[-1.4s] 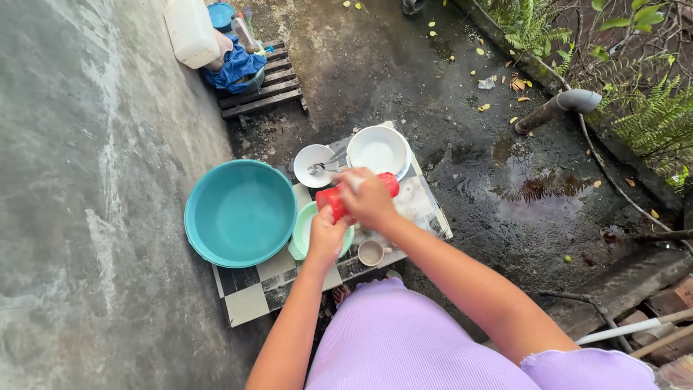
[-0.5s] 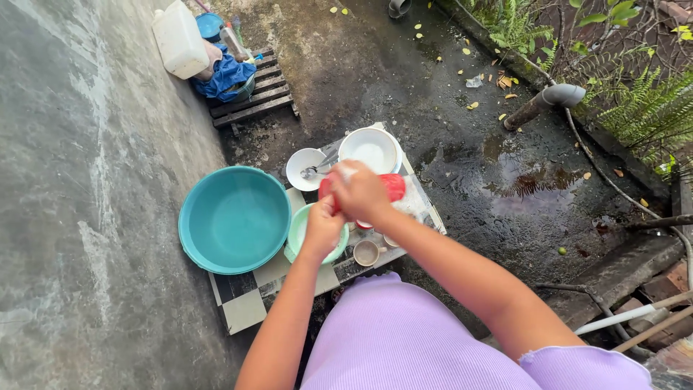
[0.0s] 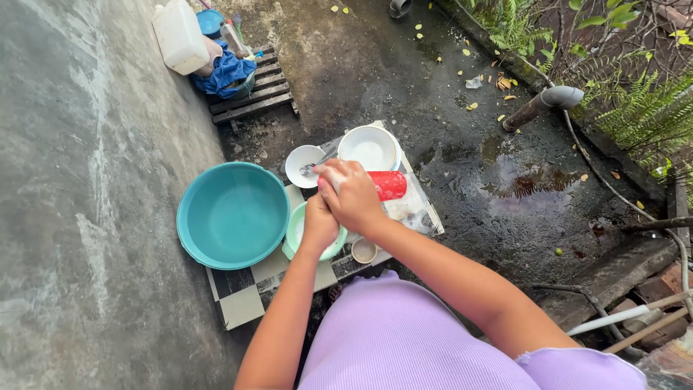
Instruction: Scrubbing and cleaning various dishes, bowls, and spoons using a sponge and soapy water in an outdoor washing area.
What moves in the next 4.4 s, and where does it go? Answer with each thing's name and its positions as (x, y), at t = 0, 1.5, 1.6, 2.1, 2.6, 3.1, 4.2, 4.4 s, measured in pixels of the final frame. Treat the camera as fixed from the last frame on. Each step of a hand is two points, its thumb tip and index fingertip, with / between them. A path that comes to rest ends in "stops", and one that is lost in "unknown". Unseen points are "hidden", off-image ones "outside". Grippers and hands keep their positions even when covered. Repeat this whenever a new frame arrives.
red plastic tumbler: (377, 186) (357, 167) (367, 171) (374, 165) (341, 195) (337, 193) (361, 148) (348, 146)
soapy green sponge: (332, 178) hidden (328, 191) (340, 183) (350, 176) (364, 162) (326, 165) (358, 181)
left hand: (339, 193)/(346, 192) (304, 184)/(335, 173) (302, 189)/(335, 176) (305, 186)/(337, 174) (316, 196)/(335, 187) (308, 194)/(326, 187) (348, 182)/(349, 163) (339, 175)/(345, 165)
right hand: (321, 182)/(317, 171) (321, 204)/(313, 188) (320, 201)/(319, 193) (315, 188)/(318, 170) (339, 173)/(338, 169) (359, 155)/(360, 158) (361, 156)/(339, 154) (356, 168)/(334, 168)

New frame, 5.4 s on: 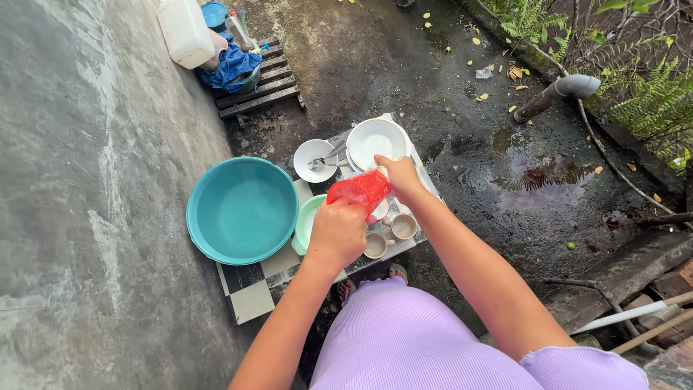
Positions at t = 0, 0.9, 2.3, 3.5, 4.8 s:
red plastic tumbler: (361, 193) (369, 160) (352, 195) (362, 201) (408, 215)
soapy green sponge: (380, 172) hidden (357, 179) (395, 178) (373, 178)
left hand: (360, 222)/(359, 222) (384, 187)/(323, 150) (370, 206)/(342, 167) (354, 174)/(390, 185) (337, 206)/(341, 206)
right hand: (377, 156)/(377, 162) (357, 167)/(347, 163) (338, 131)/(351, 147) (391, 172)/(380, 143) (366, 182)/(372, 171)

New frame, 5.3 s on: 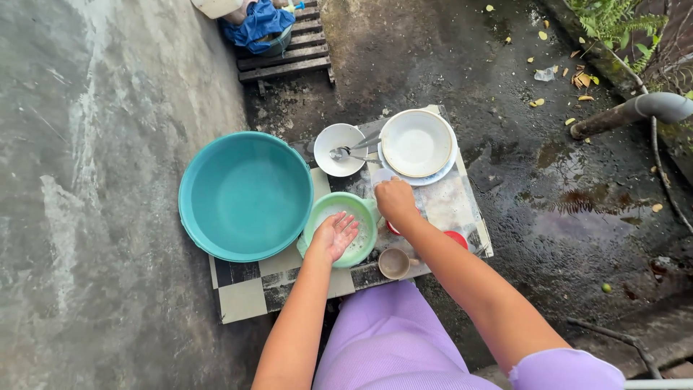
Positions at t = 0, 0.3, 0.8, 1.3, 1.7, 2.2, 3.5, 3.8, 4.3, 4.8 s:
translucent plastic cup: (382, 179) (340, 216) (314, 236) (307, 244) (312, 247) (339, 228) (360, 201) (375, 201) (365, 205) (378, 218)
soapy green sponge: (369, 217) (348, 226) (327, 216) (338, 225) (350, 239) hidden hidden hidden hidden (405, 217)
left hand: (336, 215)/(346, 213) (323, 208)/(347, 210) (329, 233)/(312, 232) (320, 240)/(290, 240) (314, 241)/(299, 233) (327, 209)/(349, 209) (356, 183)/(381, 187) (375, 188)/(387, 188) (363, 188)/(382, 191) (369, 201)/(403, 205)
right hand: (383, 194)/(383, 196) (347, 232)/(350, 229) (334, 219)/(330, 212) (340, 243)/(335, 231) (353, 243)/(345, 235) (362, 265)/(342, 251) (372, 219)/(366, 220) (374, 242)/(374, 240) (387, 256)/(377, 245) (379, 253)/(359, 220)

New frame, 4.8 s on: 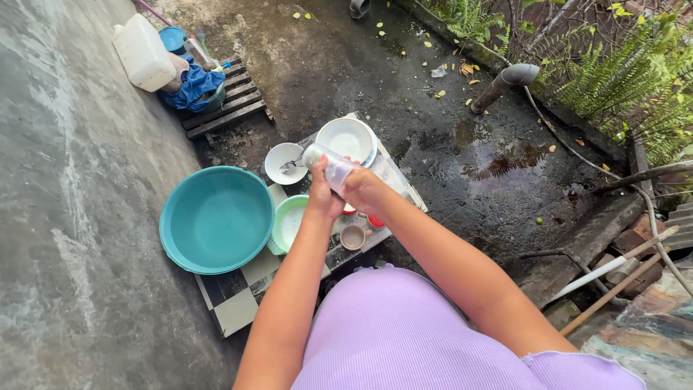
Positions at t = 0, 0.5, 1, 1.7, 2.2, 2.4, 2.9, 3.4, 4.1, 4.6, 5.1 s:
translucent plastic cup: (329, 167) (326, 167) (347, 164) (343, 174) (344, 174) (346, 179) (355, 176) (352, 176) (337, 180) (334, 185) (330, 183)
soapy green sponge: (349, 165) hidden hidden (363, 154) hidden hidden hidden hidden (343, 162) (328, 152) (332, 157)
left hand: (321, 157)/(346, 157) (315, 160)/(338, 157) (325, 157)/(354, 161) (318, 160)/(335, 169) (343, 187)/(338, 157) (333, 166)/(348, 168) (342, 197)/(345, 156) (361, 197)/(356, 181) (349, 202)/(328, 174) (353, 199)/(322, 182) (348, 205)/(329, 188)
right hand: (338, 194)/(319, 175) (337, 190)/(327, 183) (363, 136)/(364, 156) (343, 152)/(348, 165) (347, 155)/(341, 169) (345, 152)/(347, 162) (345, 159)/(340, 166) (348, 142)/(354, 158) (332, 142)/(337, 159) (319, 151)/(336, 164) (322, 153)/(332, 169)

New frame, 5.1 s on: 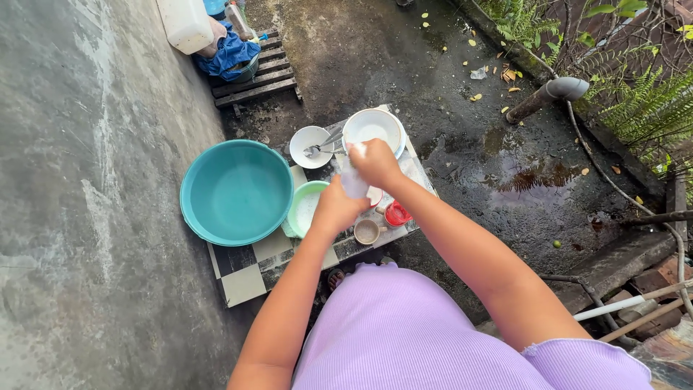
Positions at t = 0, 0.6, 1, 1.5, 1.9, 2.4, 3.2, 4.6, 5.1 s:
translucent plastic cup: (353, 177) (351, 174) (356, 168) (361, 164) (358, 179) (343, 174) (361, 157) (366, 173) (391, 164)
soapy green sponge: (358, 149) (358, 138) (351, 139) (357, 135) (362, 148) (370, 141) (402, 136) (365, 161) (367, 156)
left hand: (368, 201)/(350, 181) (354, 179)/(368, 176) (377, 186)/(353, 165) (382, 181)/(357, 162) (364, 174)/(374, 167) (339, 150)/(370, 155) (341, 152)/(360, 146) (374, 185)/(380, 166) (378, 189)/(384, 174)
right hand: (349, 145)/(356, 162) (347, 129)/(359, 146) (345, 135)/(359, 146) (346, 128)/(360, 143) (354, 131)/(365, 151) (349, 147)/(348, 158) (409, 129)/(403, 131) (361, 167)/(354, 145) (362, 154)/(355, 146)

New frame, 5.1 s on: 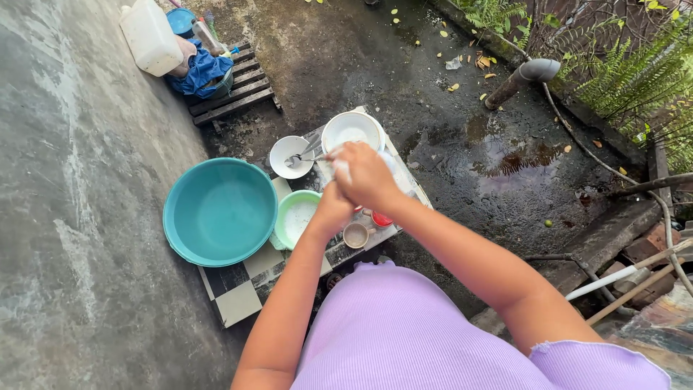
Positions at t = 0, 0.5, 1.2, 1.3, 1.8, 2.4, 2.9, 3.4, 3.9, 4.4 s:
translucent plastic cup: (368, 171) (351, 186) (345, 143) (338, 138) (334, 171) (338, 178) (337, 167) (365, 172) (338, 153) (349, 171)
soapy green sponge: (341, 168) (350, 166) (361, 164) (351, 155) hidden hidden hidden (346, 147) (362, 157) (352, 149)
left hand: (359, 198)/(363, 182) (362, 200)/(367, 189) (332, 157)/(349, 142) (331, 154)/(348, 141) (300, 163)/(351, 155) (307, 157)/(345, 147) (347, 171)/(350, 179) (361, 186)/(366, 169) (359, 172)/(350, 173) (353, 198)/(353, 190)
right hand: (336, 167)/(329, 159) (333, 156)/(340, 161) (364, 149)/(352, 137) (358, 155)/(366, 129) (326, 168)/(338, 165) (331, 174)/(329, 158) (328, 170)/(324, 150) (347, 136)/(317, 143) (364, 131)/(350, 135) (356, 136)/(345, 146)

